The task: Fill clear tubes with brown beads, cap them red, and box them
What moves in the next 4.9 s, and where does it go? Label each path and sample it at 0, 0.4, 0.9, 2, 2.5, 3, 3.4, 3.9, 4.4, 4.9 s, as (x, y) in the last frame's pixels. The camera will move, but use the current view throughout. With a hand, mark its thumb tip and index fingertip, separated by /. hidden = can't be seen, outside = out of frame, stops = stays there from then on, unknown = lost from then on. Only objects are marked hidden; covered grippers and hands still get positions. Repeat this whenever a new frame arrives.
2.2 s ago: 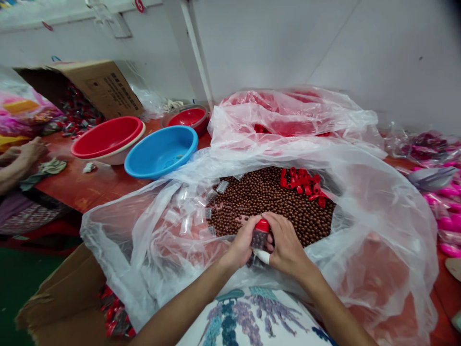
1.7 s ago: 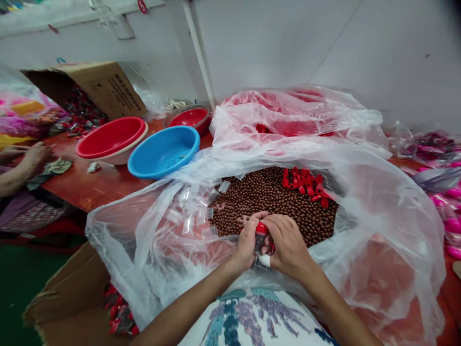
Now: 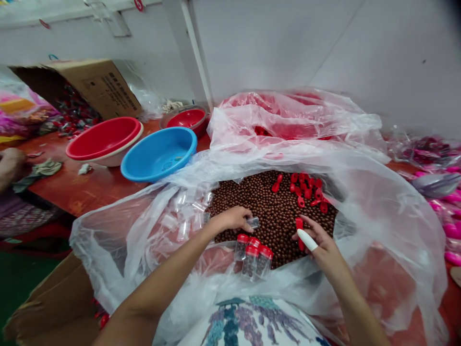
clear plastic tube: (251, 223) (268, 217) (268, 220) (271, 235) (272, 238) (269, 238) (259, 246) (258, 252) (255, 263) (255, 263)
red plastic cap: (300, 232) (307, 232) hidden (283, 223) (270, 224) (267, 221) (259, 228) (260, 237) (256, 250) (256, 250)
left hand: (252, 232)/(252, 226) (272, 226)/(271, 224) (271, 231)/(273, 223) (274, 244)/(276, 234) (277, 247)/(279, 234) (273, 243)/(274, 231) (254, 221)/(269, 228) (259, 227)/(272, 233) (220, 237)/(223, 230) (221, 230)/(221, 229)
right hand: (301, 234)/(301, 216) (302, 236)/(305, 226) (301, 249)/(288, 238) (290, 231)/(288, 218) (282, 231)/(276, 223) (271, 247)/(273, 220) (267, 250)/(263, 228) (267, 255)/(259, 230) (271, 265)/(262, 236) (279, 191)/(269, 190)

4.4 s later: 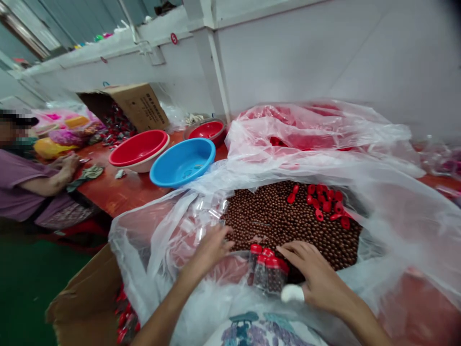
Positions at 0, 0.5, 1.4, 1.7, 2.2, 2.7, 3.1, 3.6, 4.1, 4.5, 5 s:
clear plastic tube: hidden (239, 236) (271, 213) (272, 221) (280, 232) (285, 235) (276, 243) (268, 240) (272, 246) (271, 248) (267, 238)
red plastic cap: hidden (289, 202) (317, 231) (300, 228) (287, 223) (289, 222) (279, 229) (273, 229) (277, 233) (273, 234) (273, 227)
left hand: (236, 243)/(239, 236) (237, 236)/(237, 235) (272, 214)/(271, 213) (271, 221)/(273, 217) (278, 241)/(280, 228) (282, 237)/(282, 228) (272, 218)/(285, 232) (261, 218)/(274, 220) (266, 220)/(283, 231) (267, 222)/(282, 242) (257, 215)/(275, 216)
right hand: (288, 278)/(278, 246) (296, 201)/(286, 199) (315, 239)/(311, 226) (304, 239)/(300, 222) (295, 230)/(288, 218) (285, 247)/(287, 220) (276, 252)/(277, 226) (307, 229)/(294, 224) (283, 228)/(278, 224) (278, 237)/(267, 227) (294, 240)/(286, 237)

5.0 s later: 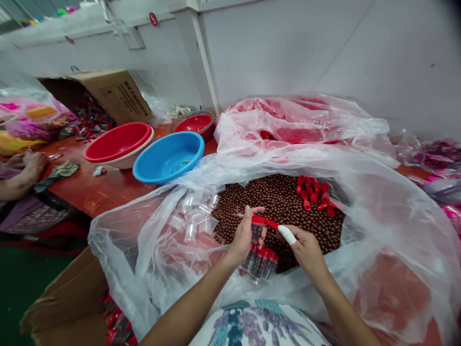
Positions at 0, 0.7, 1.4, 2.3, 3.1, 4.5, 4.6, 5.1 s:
clear plastic tube: (256, 232) (262, 243) (248, 268) (248, 268) (248, 268) hidden hidden hidden
red plastic cap: (261, 220) (264, 230) (248, 254) (248, 254) (248, 254) hidden hidden hidden
clear plastic tube: hidden hidden (210, 225) (252, 222) (255, 225) (276, 229) (276, 231) (279, 232)
red plastic cap: hidden hidden hidden hidden (296, 209) (283, 217) (278, 220) (281, 217)
left hand: (247, 209)/(264, 209) (259, 220)/(269, 215) (215, 228)/(218, 218) (254, 227)/(257, 218) (257, 229)/(261, 221) (280, 238)/(281, 226) (281, 239)/(281, 226) (284, 239)/(284, 225)
right hand: (283, 231)/(275, 229) (263, 244)/(263, 222) (280, 241)/(273, 229) (303, 208)/(300, 205) (297, 216)/(294, 205) (292, 224)/(287, 215) stops

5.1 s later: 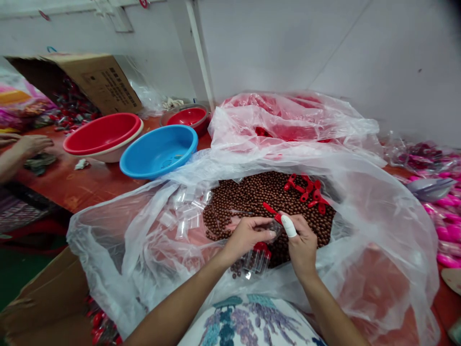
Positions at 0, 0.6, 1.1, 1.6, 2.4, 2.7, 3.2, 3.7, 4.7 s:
clear plastic tube: (272, 229) (271, 231) (258, 241) (256, 241) (261, 231) (259, 229) (244, 263) (244, 263) hidden
red plastic cap: (274, 213) (270, 215) (258, 225) (258, 227) (264, 218) (263, 216) (240, 250) (240, 250) hidden
clear plastic tube: hidden hidden hidden hidden hidden hidden (203, 204) (221, 210) (257, 208)
left hand: (277, 235)/(277, 221) (274, 235)/(277, 223) (256, 208)/(270, 222) (259, 217)/(270, 230) (250, 213)/(259, 215) (242, 220)/(246, 218) (204, 208)/(203, 201) (223, 215)/(223, 205) (258, 212)/(258, 208)
right hand: (285, 221)/(280, 212) (283, 228)/(276, 217) (257, 251)/(260, 222) (258, 250)/(260, 219) (259, 240)/(266, 217) (259, 239)/(265, 211) (282, 223)/(274, 210) (304, 215)/(295, 206) (303, 206)/(290, 191)

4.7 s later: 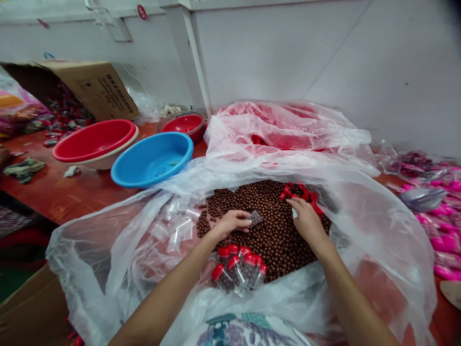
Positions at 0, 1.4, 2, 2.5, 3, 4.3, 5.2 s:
clear plastic tube: (253, 219) (260, 231) (259, 234) (257, 237) (259, 242) (237, 290) hidden
red plastic cap: (287, 195) (279, 219) (266, 225) (264, 230) (265, 231) (239, 275) hidden
left hand: (254, 223)/(254, 219) (262, 239)/(264, 225) (259, 237)/(262, 227) (260, 240)/(263, 227) (261, 243)/(262, 228) (205, 233)/(208, 225) (213, 232)/(213, 222)
right hand: (300, 216)/(286, 201) (288, 216)/(287, 207) (278, 241)/(265, 222) (264, 248)/(262, 224) (268, 241)/(270, 218) (249, 302)/(239, 263) (293, 207)/(286, 200)

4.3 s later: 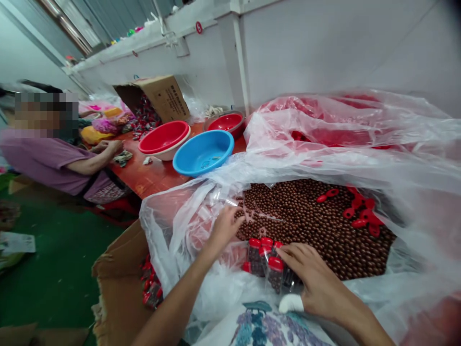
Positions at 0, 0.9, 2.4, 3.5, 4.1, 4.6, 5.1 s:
clear plastic tube: hidden (243, 220) (294, 233) (289, 248) (288, 249) (287, 256) (299, 279)
red plastic cap: hidden (326, 205) (308, 227) (295, 234) (292, 235) (292, 243) (306, 271)
clear plastic tube: hidden (275, 212) (275, 212) (275, 212) (275, 212) (275, 212) (267, 205)
left hand: (244, 219)/(246, 213) (250, 220)/(249, 211) (295, 237)/(295, 228) (293, 224)/(304, 234) (285, 221)/(305, 243) (292, 230)/(305, 238) (267, 218)/(277, 210)
right hand: (285, 291)/(276, 253) (338, 209)/(330, 201) (318, 235)/(310, 220) (294, 260)/(299, 229) (290, 259)/(296, 227) (289, 268)/(290, 237) (356, 227)/(341, 208)

